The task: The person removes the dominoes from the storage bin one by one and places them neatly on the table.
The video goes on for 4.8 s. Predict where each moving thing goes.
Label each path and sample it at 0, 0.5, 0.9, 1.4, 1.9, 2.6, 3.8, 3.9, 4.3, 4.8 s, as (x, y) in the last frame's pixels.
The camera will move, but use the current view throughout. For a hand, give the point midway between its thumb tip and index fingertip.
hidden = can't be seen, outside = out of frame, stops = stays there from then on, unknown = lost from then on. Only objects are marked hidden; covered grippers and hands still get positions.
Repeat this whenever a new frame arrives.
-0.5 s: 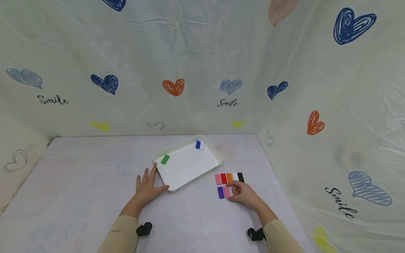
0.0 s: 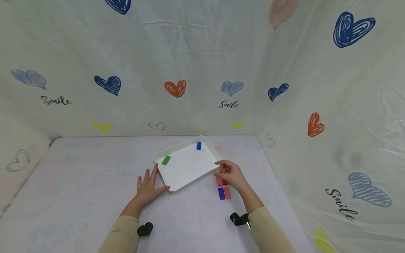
green domino: (166, 160) (166, 160) (166, 160) (166, 160) (166, 160) (165, 161) (173, 162) (174, 162) (179, 163) (195, 166)
right hand: (213, 171) (184, 164) (171, 164) (165, 163) (163, 163) (162, 164) (168, 164) (169, 163) (175, 164) (191, 169)

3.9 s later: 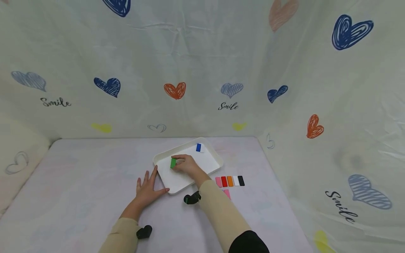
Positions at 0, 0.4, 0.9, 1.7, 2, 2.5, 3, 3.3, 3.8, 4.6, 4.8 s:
green domino: (173, 163) (179, 164) (194, 168) (222, 184) (229, 188) (235, 194) stops
right hand: (168, 165) (174, 166) (190, 170) (219, 186) (226, 191) (232, 197) (230, 199) (231, 199) (232, 198) (231, 195) (231, 184)

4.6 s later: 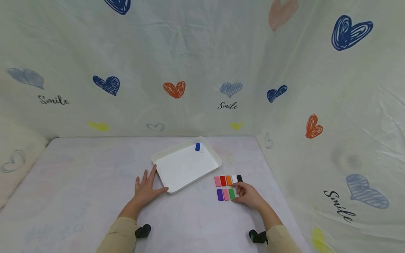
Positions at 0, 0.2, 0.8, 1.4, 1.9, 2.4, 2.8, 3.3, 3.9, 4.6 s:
white domino: (202, 148) (202, 148) (202, 148) (202, 148) (202, 148) (202, 148) (196, 151) (191, 160) stops
right hand: (230, 194) (230, 183) (212, 157) (197, 152) (193, 152) (192, 151) (190, 154) (185, 164) (185, 157) (187, 153)

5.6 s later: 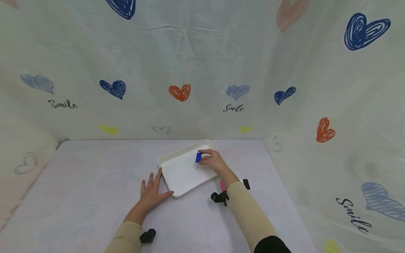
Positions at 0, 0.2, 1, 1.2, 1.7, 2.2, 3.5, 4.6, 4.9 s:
blue domino: (199, 157) (202, 161) (231, 179) (238, 183) (246, 199) (245, 208) (244, 198) stops
right hand: (196, 159) (199, 163) (228, 180) (236, 185) (245, 195) (244, 206) (242, 200) stops

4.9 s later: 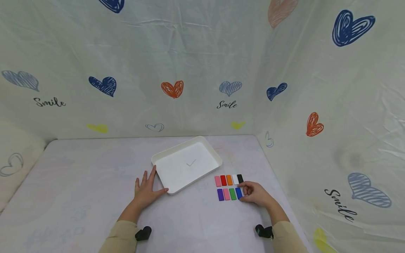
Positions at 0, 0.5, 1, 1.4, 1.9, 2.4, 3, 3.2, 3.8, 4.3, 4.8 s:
white domino: (190, 162) (190, 162) (190, 162) (190, 162) (190, 162) (191, 161) (192, 161) (192, 160) (189, 161) (190, 163) (200, 163)
right hand: (237, 194) (230, 177) (206, 165) (195, 162) (189, 162) (188, 162) (187, 164) (187, 163) (184, 164) (187, 165) (197, 165)

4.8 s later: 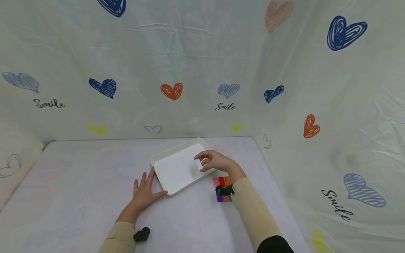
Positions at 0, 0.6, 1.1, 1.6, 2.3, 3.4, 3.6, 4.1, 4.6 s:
white domino: (199, 164) (217, 174) (236, 183) (244, 190) (245, 194) stops
right hand: (196, 167) (215, 176) (233, 185) (242, 192) (242, 196) stops

